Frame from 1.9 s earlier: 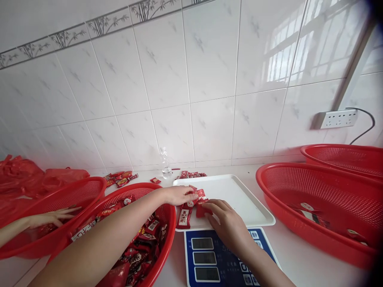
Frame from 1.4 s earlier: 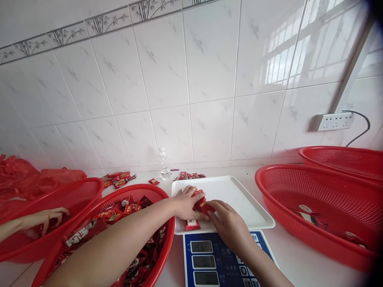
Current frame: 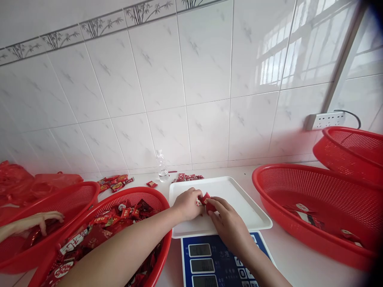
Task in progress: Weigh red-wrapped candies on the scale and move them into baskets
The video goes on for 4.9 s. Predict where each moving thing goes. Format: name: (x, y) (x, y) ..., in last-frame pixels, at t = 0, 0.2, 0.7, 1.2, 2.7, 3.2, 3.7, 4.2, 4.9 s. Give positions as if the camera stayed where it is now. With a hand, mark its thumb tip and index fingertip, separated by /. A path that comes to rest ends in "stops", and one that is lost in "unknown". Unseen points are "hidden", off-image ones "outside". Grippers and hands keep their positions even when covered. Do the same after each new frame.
left hand: (204, 209)/(204, 203) (201, 203)/(201, 200) (202, 198)/(197, 194) (205, 205)/(203, 201) (85, 203)/(81, 210) (147, 226)/(151, 212) (150, 253)/(151, 226) (154, 250)/(152, 232) (142, 211)/(154, 205)
right hand: (212, 210)/(204, 200) (213, 209)/(206, 196) (212, 211)/(204, 202) (212, 220)/(202, 223) (204, 219)/(201, 213) stops

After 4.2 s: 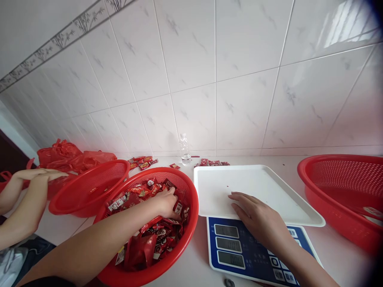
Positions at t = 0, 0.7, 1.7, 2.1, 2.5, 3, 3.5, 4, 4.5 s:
bunch of red-wrapped candies: hidden (175, 183) (224, 195) stops
red candy with gold edges: hidden hidden hidden hidden hidden (168, 183) (209, 170) (225, 182) (225, 182)
left hand: (181, 221)/(177, 206) (169, 188)/(180, 184) (176, 222)/(179, 204) (176, 222)/(178, 214) (175, 220)/(179, 210) (169, 188)/(174, 188) (214, 175)/(215, 175) (206, 188)/(212, 176) (177, 209)/(177, 203)

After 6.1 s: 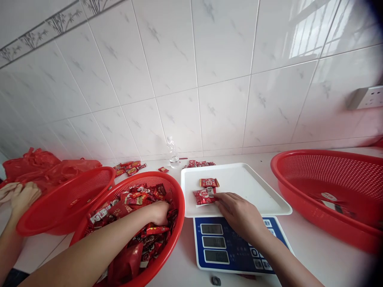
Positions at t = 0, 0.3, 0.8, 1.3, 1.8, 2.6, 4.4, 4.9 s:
small dark red candy: hidden (170, 210) (175, 183) (188, 180) (188, 180) hidden hidden hidden
left hand: (167, 227)/(173, 220) (168, 221)/(174, 215) (176, 179)/(170, 178) (171, 186)/(173, 183) (169, 202)/(170, 202) (211, 205)/(207, 178) unknown
right hand: (219, 200)/(214, 198) (219, 201)/(213, 199) (218, 201)/(213, 199) (219, 201)/(214, 199) (219, 200)/(213, 198) (222, 198)/(214, 195) (198, 196)/(197, 183) (193, 193)/(196, 186)

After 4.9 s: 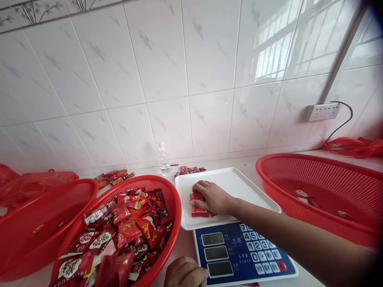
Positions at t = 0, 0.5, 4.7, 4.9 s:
bunch of red-wrapped candies: (200, 203) (200, 203) (323, 199) (323, 199)
right hand: (191, 202)/(192, 194) (191, 201)/(191, 192) (259, 172)/(251, 165) (204, 194)/(195, 184)

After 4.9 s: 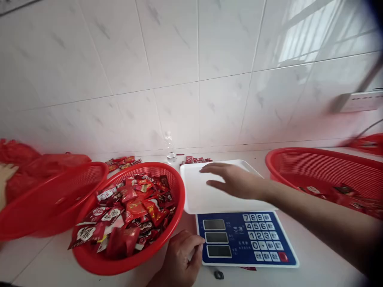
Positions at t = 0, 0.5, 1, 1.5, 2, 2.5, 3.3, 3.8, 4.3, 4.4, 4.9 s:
bunch of red-wrapped candies: hidden hidden (158, 209) (171, 187) (200, 187) (200, 187) (200, 187) (210, 185) (211, 186) (210, 185) (203, 186)
left hand: (199, 245)/(206, 245) (190, 230)/(193, 231) (193, 234)/(197, 235) (195, 237)/(200, 237) (196, 239)/(201, 237) (194, 239)/(199, 238) (195, 239)/(201, 238) (198, 239)/(202, 238) stops
right hand: (208, 182)/(200, 172) (168, 223)/(162, 208) (169, 218)/(157, 207) (179, 175)/(175, 173) (175, 193)/(167, 184) (173, 225)/(157, 201) (183, 171)/(178, 170) (222, 183)/(205, 177) (220, 185)/(209, 188) (217, 185)/(208, 186) (196, 197)/(195, 180)

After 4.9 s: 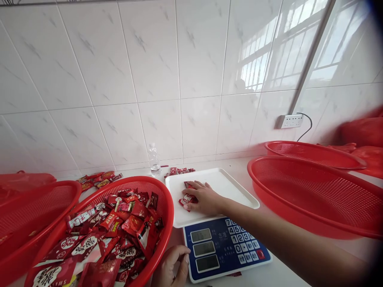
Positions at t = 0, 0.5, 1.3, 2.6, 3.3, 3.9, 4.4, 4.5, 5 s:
bunch of red-wrapped candies: (189, 196) (190, 193) (193, 191) hidden (273, 185) stops
handful of red and orange candies: hidden hidden hidden hidden hidden (156, 206) (174, 192) (188, 197) (188, 197)
left hand: (189, 255)/(192, 256) (189, 254)/(191, 254) (186, 253)/(189, 251) (190, 258)/(194, 257) (154, 224)/(158, 212) (156, 229)/(159, 221) (171, 187)/(170, 180) (167, 185)/(165, 180) (157, 221)/(157, 208)
right hand: (183, 208)/(181, 192) (185, 201)/(185, 192) (188, 191)/(191, 187) (256, 175)/(256, 173) (212, 209)/(206, 208) stops

